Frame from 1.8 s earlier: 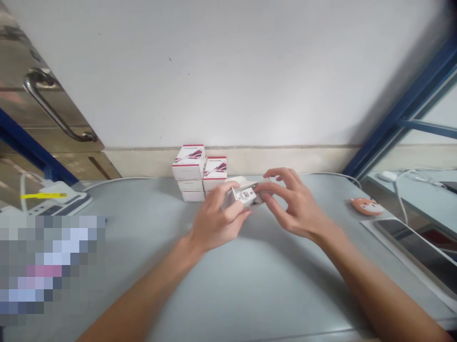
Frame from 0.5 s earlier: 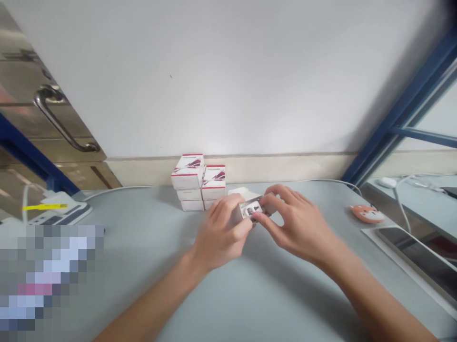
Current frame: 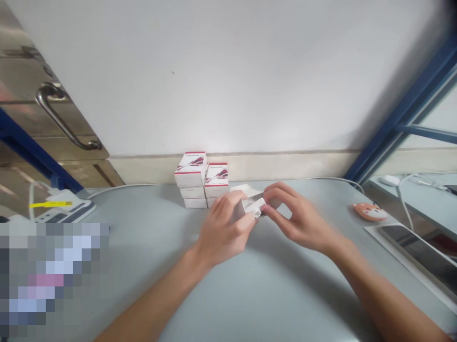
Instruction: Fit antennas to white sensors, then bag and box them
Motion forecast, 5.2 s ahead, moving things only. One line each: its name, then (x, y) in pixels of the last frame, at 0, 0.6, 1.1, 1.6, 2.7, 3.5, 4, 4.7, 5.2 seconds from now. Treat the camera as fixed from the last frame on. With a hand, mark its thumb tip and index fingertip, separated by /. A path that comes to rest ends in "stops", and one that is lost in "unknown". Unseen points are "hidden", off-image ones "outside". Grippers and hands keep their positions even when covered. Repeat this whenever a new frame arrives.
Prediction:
red and white cardboard box: (245, 209) (243, 208) (243, 203) (247, 205) (247, 204) (258, 196) (270, 180) (257, 184) (257, 184)
white motion sensor: hidden hidden (241, 196) (244, 199) hidden hidden (329, 182) (280, 196) (256, 216)
clear plastic bag: hidden hidden (241, 194) (244, 198) hidden (283, 179) (329, 178) (278, 195) (260, 198)
white square mounting bracket: (255, 206) (259, 197) (260, 200) stops
small white swivel joint: hidden (268, 196) (273, 188) (278, 201) stops
left hand: (249, 217)/(250, 221) (247, 213)/(244, 213) (241, 207)/(234, 200) (245, 210)/(238, 203) (249, 214)/(257, 209) (253, 213)/(247, 190) (258, 190)/(267, 173) (265, 217)/(259, 200) (258, 229)/(259, 221)
right hand: (265, 207)/(264, 207) (266, 200)/(267, 198) (277, 190)/(280, 195) (282, 186)/(278, 182) (252, 191)/(253, 193) (288, 170)/(286, 172) (332, 154)/(322, 154) (293, 176)/(290, 181) (274, 168)/(275, 179)

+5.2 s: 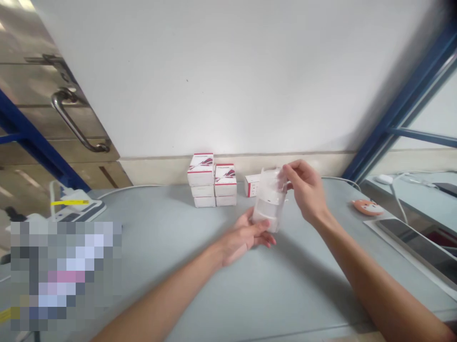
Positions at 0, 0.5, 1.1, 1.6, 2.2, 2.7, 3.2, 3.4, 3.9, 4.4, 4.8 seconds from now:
white motion sensor: (267, 209) (258, 212) (256, 210) (259, 213) (258, 219) (256, 220) (257, 224) (258, 224) (257, 225) (256, 221) (252, 215)
clear plastic bag: (270, 193) (274, 162) (263, 168) stops
left hand: (271, 219)/(269, 214) (266, 216)/(264, 212) (250, 200)/(263, 205) (250, 207)/(267, 211) (251, 208)/(260, 226) (252, 211)/(259, 228) (252, 214)/(262, 230) (253, 213)/(266, 229) (253, 214)/(266, 230) (249, 214)/(262, 225) (245, 208)/(257, 213)
right hand: (284, 165)/(284, 175) (276, 149)/(277, 155) (266, 175)/(259, 179) (270, 181)/(264, 195) (315, 159)/(306, 168) (328, 159)/(324, 170) (316, 167)/(314, 171) (315, 167)/(316, 173) (312, 170)/(312, 178) (309, 172)/(308, 180) (285, 178)/(286, 188)

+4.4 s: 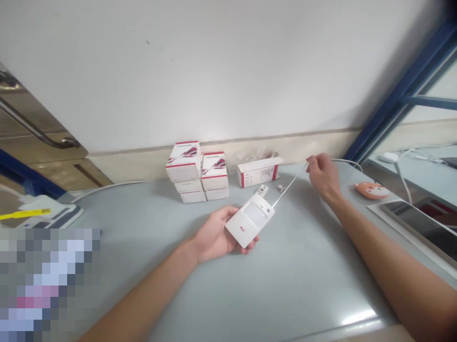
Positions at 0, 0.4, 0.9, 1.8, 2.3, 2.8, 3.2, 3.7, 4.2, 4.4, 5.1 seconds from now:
white motion sensor: (250, 219) (245, 213) (239, 211) (239, 207) (244, 208) (250, 212) (250, 213) (243, 205) (240, 199) (245, 200) (247, 198)
clear plastic bag: (257, 157) (257, 157) (257, 157) (287, 172) (277, 173) (274, 177) (272, 179) (261, 175) (254, 170) (253, 173) (246, 187)
left hand: (242, 212)/(256, 223) (236, 206)/(251, 210) (230, 205)/(245, 207) (230, 198)/(245, 203) (235, 202)/(247, 197) (243, 204)/(246, 186) (242, 203)/(244, 189) (238, 196)/(240, 194) (234, 196)/(237, 188) (238, 199)/(240, 192) (237, 205)/(243, 192)
right hand: (308, 157)/(307, 166) (281, 166)/(282, 178) (262, 190)/(256, 194) (302, 155)/(302, 157) (293, 163)/(294, 165) (295, 160)/(296, 164) (292, 162)/(292, 166) (278, 169)/(278, 167) (250, 201)/(249, 203) (250, 204)/(252, 200) (253, 209)/(257, 204)

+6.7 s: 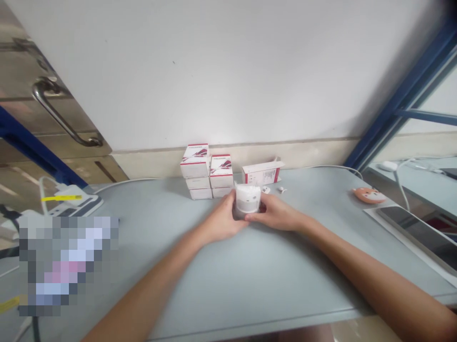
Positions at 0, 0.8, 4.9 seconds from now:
white motion sensor: (248, 200) (248, 206) (237, 194)
left hand: (253, 218)/(249, 190) (239, 188)/(237, 189) (234, 193)/(237, 182)

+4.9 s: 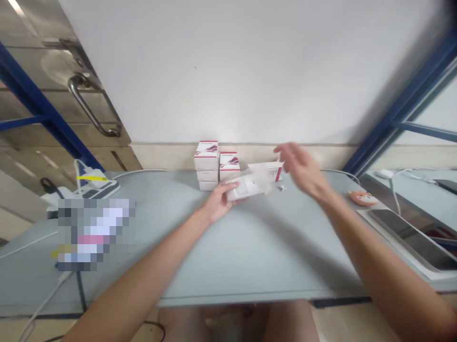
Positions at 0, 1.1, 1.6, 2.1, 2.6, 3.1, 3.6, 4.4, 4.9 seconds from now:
red and white cardboard box: (266, 172) (266, 172) (266, 172) (266, 172) (266, 172) (266, 172) (271, 170) (248, 201) (246, 192)
white motion sensor: (243, 187) (253, 186) (248, 190) (247, 179) (245, 186) (245, 199) (250, 191) (261, 176) (246, 182)
clear plastic bag: (253, 183) (255, 186) (250, 191) (249, 179) (246, 186) (245, 199) (251, 191) (261, 175) (246, 181)
left hand: (241, 185)/(244, 177) (252, 200)/(243, 177) (252, 188)/(245, 184) (239, 183)/(250, 176) (235, 174)/(243, 192) (239, 175)/(245, 187) (277, 171)/(271, 160) (247, 190)/(246, 184) (244, 195)/(234, 184)

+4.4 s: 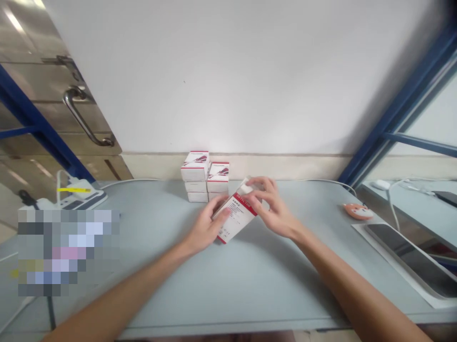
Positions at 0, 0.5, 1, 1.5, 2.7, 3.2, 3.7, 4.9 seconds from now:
red and white cardboard box: (235, 215) (233, 205) (233, 204) (232, 203) (234, 202) (243, 207) (235, 211) (234, 212)
white motion sensor: (245, 190) (232, 195) hidden hidden hidden hidden hidden hidden
clear plastic bag: (245, 189) (232, 194) hidden hidden hidden hidden hidden hidden
white square mounting bracket: hidden hidden (240, 198) (229, 199) (240, 199) (248, 207) hidden hidden
small white swivel joint: (275, 198) (275, 198) (275, 198) hidden (265, 182) (253, 200) hidden hidden
left hand: (231, 205)/(233, 197) (228, 210)/(221, 197) unknown
right hand: (252, 196)/(241, 199) (255, 202)/(254, 199) (239, 207)/(246, 195) (238, 209)/(234, 195) (266, 189)/(266, 182) (252, 193)/(255, 189) (249, 196)/(244, 199) (239, 213)/(234, 203)

